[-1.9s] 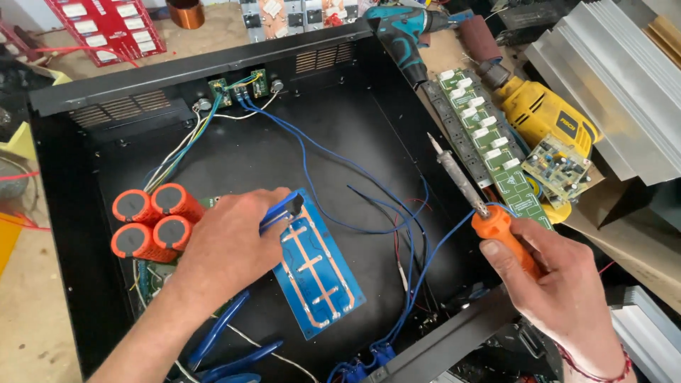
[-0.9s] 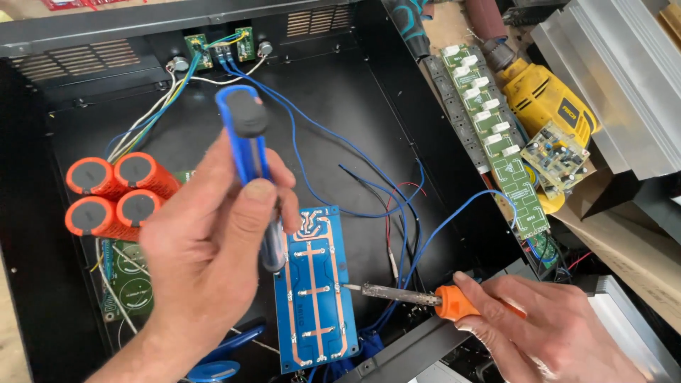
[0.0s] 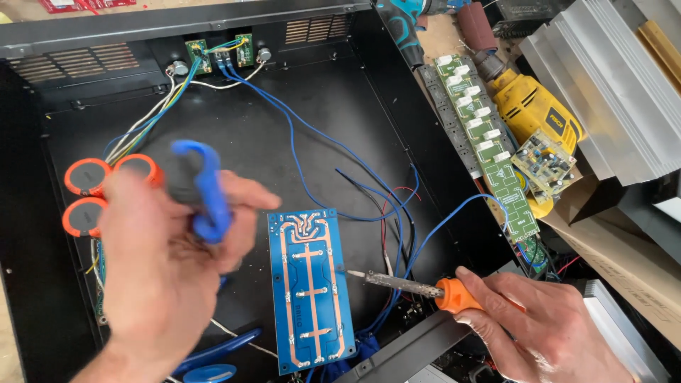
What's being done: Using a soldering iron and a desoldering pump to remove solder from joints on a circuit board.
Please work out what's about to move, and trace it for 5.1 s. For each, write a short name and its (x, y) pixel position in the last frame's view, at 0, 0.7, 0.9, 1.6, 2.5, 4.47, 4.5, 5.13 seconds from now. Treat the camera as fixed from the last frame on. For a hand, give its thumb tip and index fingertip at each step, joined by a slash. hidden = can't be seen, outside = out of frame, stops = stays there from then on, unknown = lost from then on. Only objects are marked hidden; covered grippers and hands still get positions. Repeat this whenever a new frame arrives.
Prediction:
orange-handled soldering iron: (445, 293) (394, 218) (362, 216) (329, 184) (400, 235) outside outside outside
blue and silver desoldering pump: (204, 202) (130, 230) (176, 216) (68, 207) (278, 257) hidden hidden (179, 279)
blue circuit board with copper traces: (311, 289) (311, 289) (311, 289) (293, 272) (320, 260) stops
left hand: (173, 158)/(266, 190) (14, 182)/(138, 134) (21, 146)/(235, 158) outside/(136, 129) (128, 150)/(283, 106) unknown
right hand: (467, 312)/(461, 269) (395, 269)/(400, 266) (354, 264)/(358, 255) (322, 252)/(339, 236) (342, 325)/(323, 306) outside outside outside

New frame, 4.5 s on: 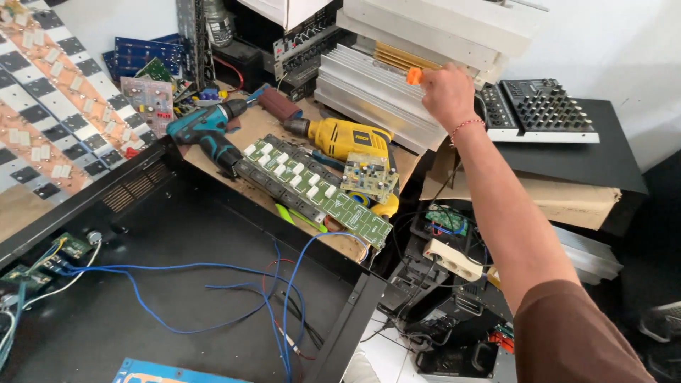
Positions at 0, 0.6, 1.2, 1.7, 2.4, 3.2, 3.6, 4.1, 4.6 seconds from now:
orange-handled soldering iron: (415, 76) (412, 63) (319, 351) (317, 349) (233, 334) (248, 368) (260, 356) (269, 356) (283, 359)
blue circuit board with copper traces: (170, 374) (170, 374) (170, 374) (170, 374) outside outside stops
right hand: (436, 87)/(432, 98) (424, 73)/(429, 74) (348, 347)/(316, 318) (344, 348)/(311, 318) (251, 382)/(265, 365) (271, 364)/(244, 336) (285, 352)/(256, 329) (296, 358)/(267, 330) (304, 365)/(280, 336)

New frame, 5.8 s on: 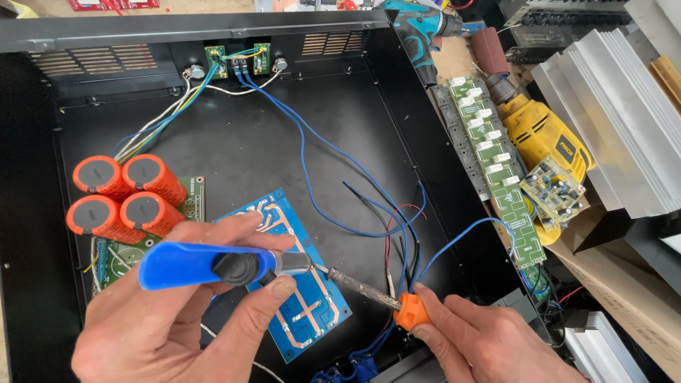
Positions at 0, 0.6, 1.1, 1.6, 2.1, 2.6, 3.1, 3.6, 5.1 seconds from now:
orange-handled soldering iron: (402, 307) (417, 300) (429, 298) (423, 312) (426, 324) stops
blue and silver desoldering pump: (236, 266) (180, 174) (76, 318) (79, 348) (273, 218) (287, 233) (276, 260) (285, 264) (64, 324)
left hand: (296, 271)/(256, 228) (252, 198)/(231, 169) (60, 295)/(192, 291) outside/(51, 349) (293, 252)/(282, 173) (305, 263)/(311, 227) (310, 277)/(295, 231) (316, 284)/(309, 249) outside
right hand: (422, 331)/(422, 285) (440, 328)/(425, 282) (450, 326)/(443, 275) (445, 336)/(443, 289) (450, 349)/(445, 300) (451, 348)/(443, 296) (452, 348)/(439, 295) (451, 343)/(433, 291) (453, 345)/(443, 288)

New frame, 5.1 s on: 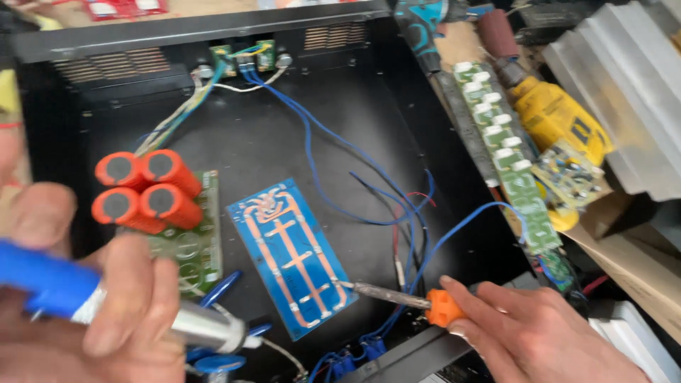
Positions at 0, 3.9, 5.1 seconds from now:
orange-handled soldering iron: (432, 304) outside outside
blue and silver desoldering pump: (90, 298) outside outside
left hand: outside/(20, 173) outside (363, 362)/(374, 359)
right hand: (459, 330)/(447, 274) outside outside

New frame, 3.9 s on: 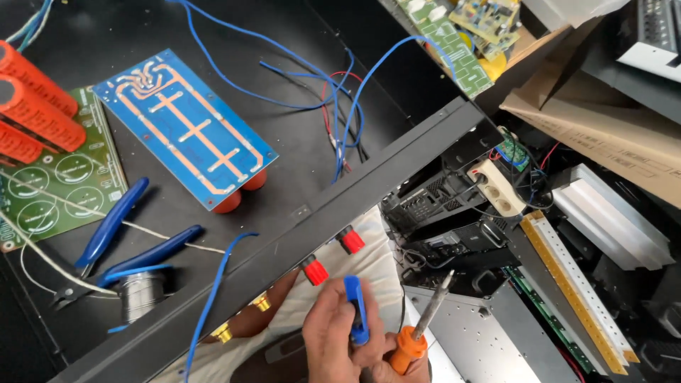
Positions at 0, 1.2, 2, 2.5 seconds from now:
orange-handled soldering iron: (415, 338) (442, 358) (585, 289) (521, 259)
blue and silver desoldering pump: (356, 311) (343, 306) hidden hidden
left hand: (352, 298)/(374, 296) (333, 270)/(343, 265) unknown
right hand: (373, 362)/(368, 356) (384, 378)/(375, 364) (519, 289)/(500, 265) (459, 266)/(449, 252)

